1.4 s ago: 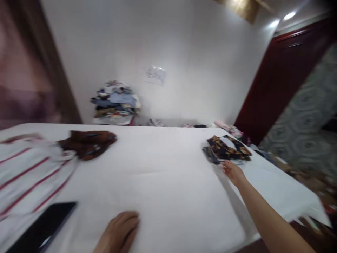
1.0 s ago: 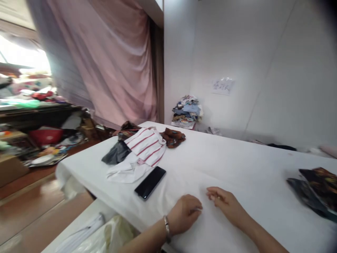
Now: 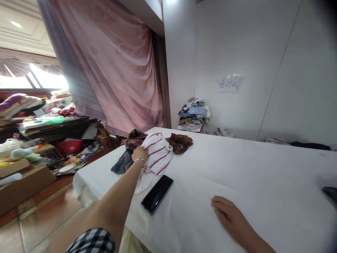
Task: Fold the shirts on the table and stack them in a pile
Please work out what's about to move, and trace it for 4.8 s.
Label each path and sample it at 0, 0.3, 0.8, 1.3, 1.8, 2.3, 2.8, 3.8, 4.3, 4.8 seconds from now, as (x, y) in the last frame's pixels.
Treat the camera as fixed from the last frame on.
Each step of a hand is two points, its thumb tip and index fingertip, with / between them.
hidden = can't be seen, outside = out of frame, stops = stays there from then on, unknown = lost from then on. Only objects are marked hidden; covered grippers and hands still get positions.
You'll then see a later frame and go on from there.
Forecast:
white shirt with red stripes: (157, 153) (172, 136) (206, 172) (217, 182) (217, 187) (239, 197) (232, 207) (243, 223) (237, 217) (245, 198)
left hand: (148, 150)/(146, 151) (178, 148)/(181, 144) (216, 188)/(216, 181) (243, 212)/(243, 209) (210, 182)/(209, 175) (197, 182)/(196, 186) (184, 202)/(181, 208) (190, 181)/(191, 181) (190, 184)/(193, 181) (242, 232)/(249, 215)
right hand: (217, 211)/(211, 207) (227, 198)/(222, 189) (238, 189)/(237, 189) (268, 186)/(267, 183) (243, 201)/(242, 193) outside (251, 165)/(249, 164) (311, 222)/(293, 208) (247, 189)/(247, 194) (228, 157)/(226, 154)

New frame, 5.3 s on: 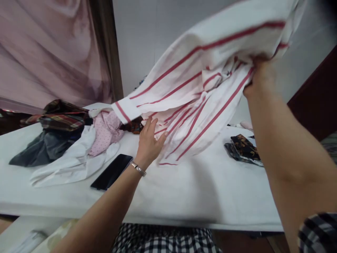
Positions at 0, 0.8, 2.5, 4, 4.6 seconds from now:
white shirt with red stripes: (211, 81) (183, 152) (181, 153) (188, 161) (184, 162)
left hand: (167, 133)/(159, 119) (172, 174)/(173, 167) (155, 146)/(156, 147) (139, 180)/(139, 181) (145, 173)/(147, 174)
right hand: (251, 56)/(240, 55) (217, 148)/(217, 154) unknown

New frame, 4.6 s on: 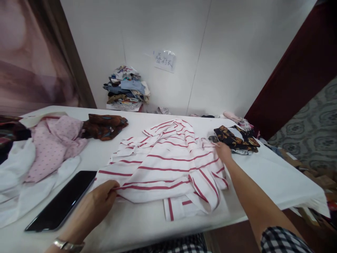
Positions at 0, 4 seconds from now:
left hand: (114, 191)/(118, 191) (96, 181)/(93, 173)
right hand: (216, 149)/(216, 148) (234, 174)/(226, 164)

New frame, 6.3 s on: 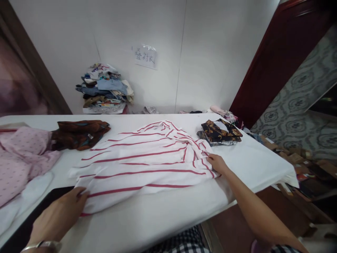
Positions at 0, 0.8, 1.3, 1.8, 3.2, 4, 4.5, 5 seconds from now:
white shirt with red stripes: (150, 162) (156, 161) (163, 159) (154, 160) (151, 161) (146, 157) (148, 163) (151, 164)
right hand: (207, 156)/(208, 160) (208, 163)/(208, 151) (207, 161)/(206, 158) (211, 160)/(210, 159) (201, 154)/(207, 156) (220, 163)/(215, 160) (227, 165)/(222, 159) (192, 171)/(190, 160)

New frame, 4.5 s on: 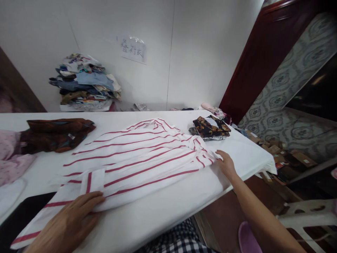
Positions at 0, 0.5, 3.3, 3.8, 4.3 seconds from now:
white shirt with red stripes: (140, 162) (142, 162) (155, 168) (155, 168) (132, 176)
left hand: (94, 213)/(107, 198) (106, 190)/(107, 180) (91, 180)/(101, 181) (90, 188)/(98, 186) (103, 184)/(104, 178)
right hand: (217, 159)/(212, 154) (184, 166)/(183, 156) unknown

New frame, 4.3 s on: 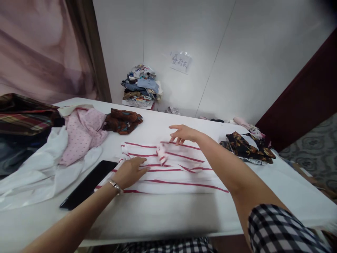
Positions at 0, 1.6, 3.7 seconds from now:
right hand: (173, 133)/(171, 128) (213, 143)/(212, 138) (212, 151)/(210, 146)

